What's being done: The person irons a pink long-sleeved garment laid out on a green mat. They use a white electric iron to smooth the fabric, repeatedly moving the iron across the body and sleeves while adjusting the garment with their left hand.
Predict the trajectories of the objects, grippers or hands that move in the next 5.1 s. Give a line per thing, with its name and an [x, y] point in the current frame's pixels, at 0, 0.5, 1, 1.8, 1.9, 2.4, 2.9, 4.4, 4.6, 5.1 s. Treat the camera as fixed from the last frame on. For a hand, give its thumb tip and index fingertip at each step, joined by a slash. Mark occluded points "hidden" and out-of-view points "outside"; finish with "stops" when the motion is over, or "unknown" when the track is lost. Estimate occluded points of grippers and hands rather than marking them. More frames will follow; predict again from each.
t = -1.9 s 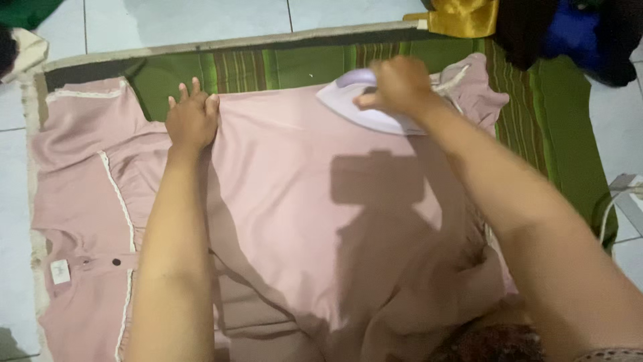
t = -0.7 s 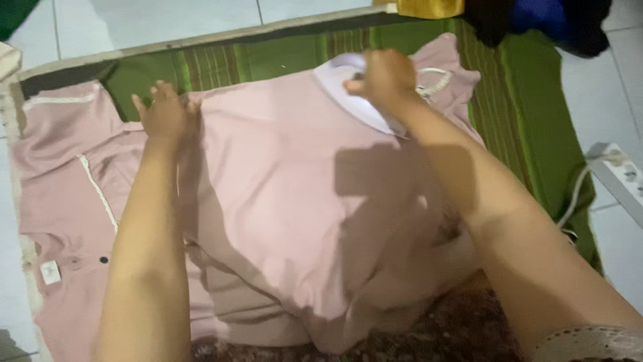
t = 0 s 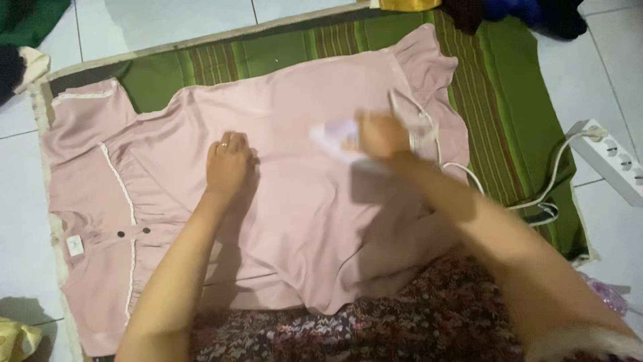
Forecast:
white and lilac electric iron: [357, 141] [315, 122] [250, 97] [340, 157] [355, 165] [472, 126] [564, 130] [631, 156] stops
pink dress with white trim: [271, 191] [271, 191] [271, 191] [271, 191] [271, 191] [271, 191] [271, 191] [280, 237] [290, 249] [256, 87]
left hand: [252, 161]/[248, 153] [232, 151]/[223, 135] [217, 147]/[206, 121] [235, 149]/[219, 128] [254, 149]/[235, 133] [301, 149]/[299, 136] [296, 143]/[291, 133] [174, 201]/[163, 193] [66, 233]/[58, 230] outside
right hand: [343, 139]/[356, 126] [320, 111]/[333, 96] [286, 97]/[297, 86] [350, 137]/[372, 124] [354, 148]/[377, 135] [447, 111]/[479, 109] [551, 99]/[568, 111] [407, 127]/[405, 124] [460, 171]/[458, 156] outside

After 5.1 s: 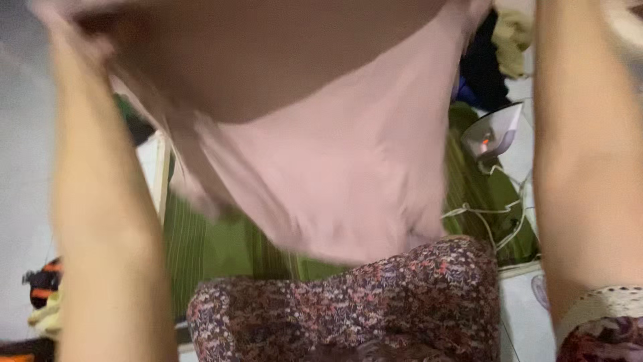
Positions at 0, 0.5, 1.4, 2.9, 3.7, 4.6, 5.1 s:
pink dress with white trim: [311, 126] outside [322, 151] [296, 156] [312, 160] [324, 157] [326, 152]
left hand: [113, 103]/[112, 96] outside [144, 243]/[152, 234] [166, 216]/[158, 218] [170, 222]/[164, 230] [271, 199]/[280, 182] [313, 188]/[313, 171]
right hand: [481, 33]/[477, 21] outside [501, 194]/[501, 196] [176, 145]/[174, 142] [219, 172]/[234, 163] [417, 158]/[414, 159] [455, 124]/[458, 109]

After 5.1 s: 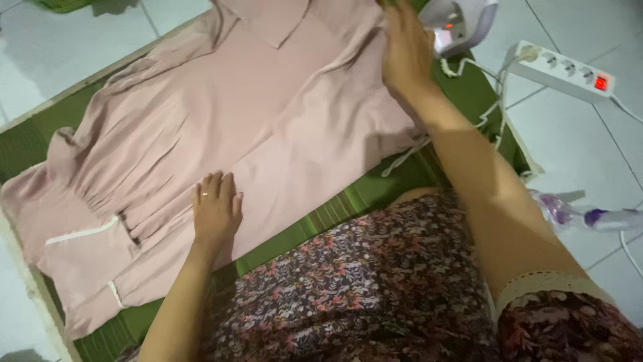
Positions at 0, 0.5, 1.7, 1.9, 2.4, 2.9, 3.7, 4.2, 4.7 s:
white and lilac electric iron: [459, 24] [459, 24] [558, 35] [558, 32] [541, 50] [541, 50] [541, 50] [541, 50] hidden
pink dress with white trim: [236, 141] [233, 140] [233, 140] [233, 140] [231, 139] [245, 148] [255, 159] stops
left hand: [241, 194]/[231, 171] [280, 162]/[266, 142] [424, 107]/[416, 78] [397, 100]/[386, 77] [340, 108]/[326, 87] [359, 92]/[357, 85] [296, 208]/[290, 180] [93, 315]/[60, 308] [82, 341]/[71, 352]
right hand: [397, 42]/[397, 16] [458, 166]/[459, 157] [507, 68]/[527, 59] [504, 79]/[535, 67] [432, 123]/[430, 129] [437, 134]/[454, 141] [386, 136]/[397, 108] [254, 219]/[235, 194] [142, 324]/[106, 318]

